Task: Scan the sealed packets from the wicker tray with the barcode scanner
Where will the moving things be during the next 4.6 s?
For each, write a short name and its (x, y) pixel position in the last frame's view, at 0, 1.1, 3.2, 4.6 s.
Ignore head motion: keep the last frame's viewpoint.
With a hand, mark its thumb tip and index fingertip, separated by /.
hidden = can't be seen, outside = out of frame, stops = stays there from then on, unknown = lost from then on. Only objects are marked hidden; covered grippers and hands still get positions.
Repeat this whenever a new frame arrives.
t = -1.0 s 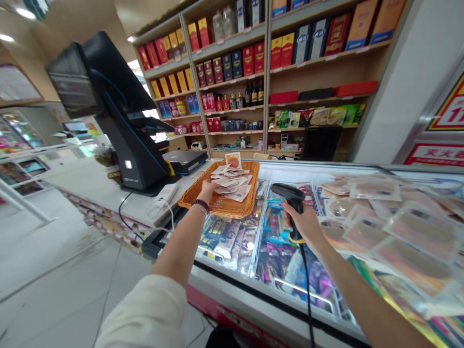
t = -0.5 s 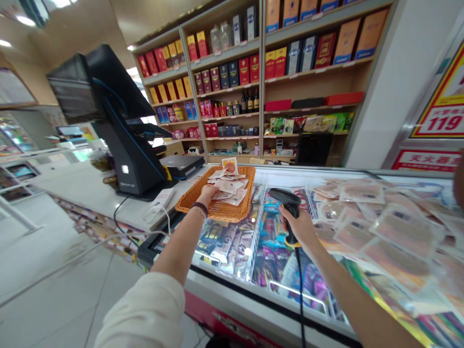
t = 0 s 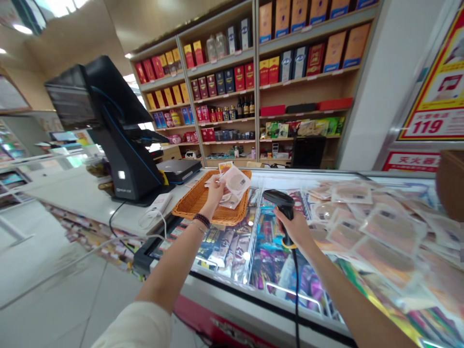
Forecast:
black handheld barcode scanner: (282, 205) (307, 201) (273, 204) (284, 202)
clear sealed snack packet: (236, 181) (267, 188) hidden hidden
clear sealed snack packet: hidden hidden (226, 200) (257, 182)
left hand: (227, 180)/(222, 179) (257, 182)/(251, 182) (230, 202)/(224, 198) (253, 187)/(251, 184)
right hand: (273, 207)/(280, 217) (300, 208)/(308, 219) (267, 211)/(274, 218) (278, 209)/(285, 220)

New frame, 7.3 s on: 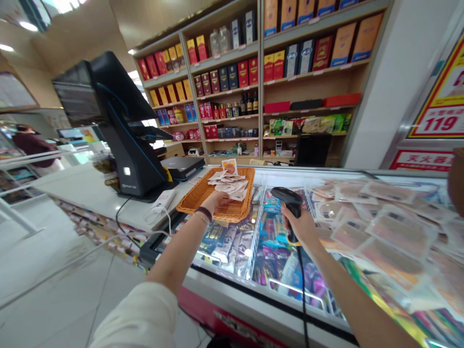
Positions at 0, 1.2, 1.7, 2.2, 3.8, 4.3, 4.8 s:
black handheld barcode scanner: hidden (288, 199) (292, 197) (403, 203) (294, 195) (295, 195) (300, 197)
clear sealed snack packet: (234, 192) (258, 178) (258, 177) (295, 182) hidden hidden hidden
left hand: (233, 194)/(230, 191) (259, 187)/(255, 180) (259, 186)/(254, 179) (295, 187)/(289, 184) (236, 191)/(232, 191) (229, 201)/(228, 200) (227, 195)/(223, 187)

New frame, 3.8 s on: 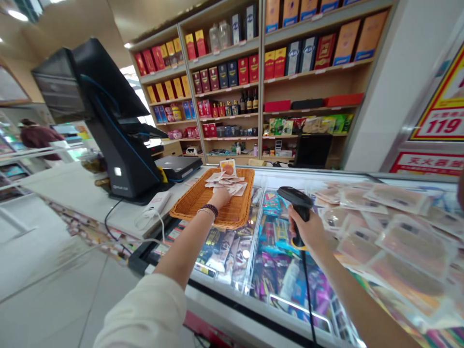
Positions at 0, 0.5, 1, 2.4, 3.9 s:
black handheld barcode scanner: (298, 202) (299, 203) (304, 204) (291, 208) outside
clear sealed snack packet: hidden (231, 198) (225, 194) (258, 188) (380, 194)
left hand: (234, 194)/(231, 194) (227, 205)/(226, 204) (225, 198)/(220, 190) (253, 183)/(248, 180) (380, 189)/(383, 190)
right hand: (286, 206)/(293, 219) (287, 208)/(293, 219) (292, 209)/(297, 221) (287, 217)/(290, 225) (444, 235)/(449, 255)

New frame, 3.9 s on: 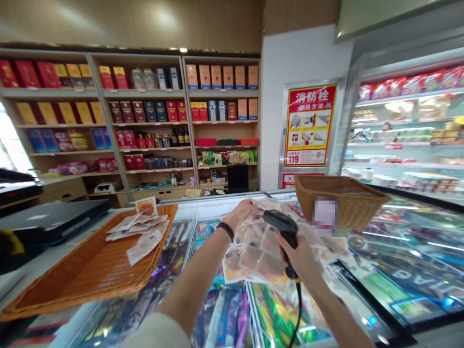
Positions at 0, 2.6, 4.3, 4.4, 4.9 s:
black handheld barcode scanner: (283, 226) (203, 231) (273, 222) (283, 222) (261, 220)
clear sealed snack packet: (144, 246) (183, 226) (249, 212) (256, 210) hidden
left hand: (259, 206)/(260, 207) (182, 230)/(178, 226) (251, 218)/(251, 211) (255, 219)/(258, 210) (224, 218)/(225, 206)
right hand: (275, 232)/(281, 244) (193, 241)/(202, 254) (263, 229)/(270, 241) (273, 229)/(279, 243) (251, 226)/(259, 237)

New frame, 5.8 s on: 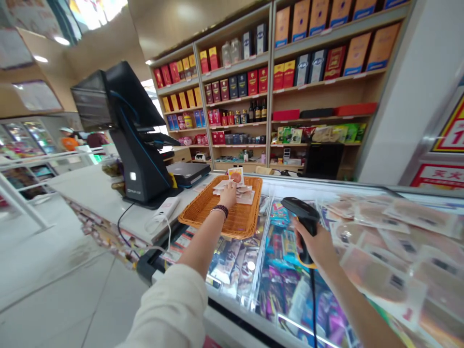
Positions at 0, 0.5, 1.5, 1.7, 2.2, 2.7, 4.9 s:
black handheld barcode scanner: (304, 214) (300, 214) (309, 216) (308, 216) (326, 220) (346, 224) (319, 208)
clear sealed snack packet: hidden hidden (233, 202) (233, 206) (254, 196) (297, 212) (444, 287)
left hand: (233, 196)/(237, 186) (241, 194)/(243, 196) (236, 207)/(227, 201) (225, 207)/(218, 203) (247, 196)/(243, 190) (288, 213)/(280, 205) (242, 201)/(240, 193)
right hand: (291, 218)/(298, 236) (289, 219)/(296, 238) (298, 221)/(302, 238) (297, 222)/(302, 238) (314, 224)/(321, 240) (334, 230)/(341, 245) (305, 214)/(312, 227)

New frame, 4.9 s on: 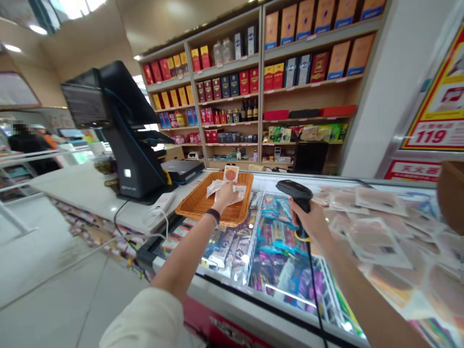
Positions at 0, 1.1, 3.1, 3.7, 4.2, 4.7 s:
black handheld barcode scanner: (298, 194) (289, 204) (408, 217) (291, 199) (294, 209) (295, 207)
clear sealed snack packet: (231, 194) hidden (352, 194) hidden hidden hidden
clear sealed snack packet: hidden hidden (236, 196) (228, 195) (228, 191) (247, 178)
right hand: (287, 200)/(293, 211) (280, 209)/(286, 223) (384, 219)/(390, 235) (281, 204)/(288, 215) (283, 211)/(290, 221) (285, 210)/(291, 221)

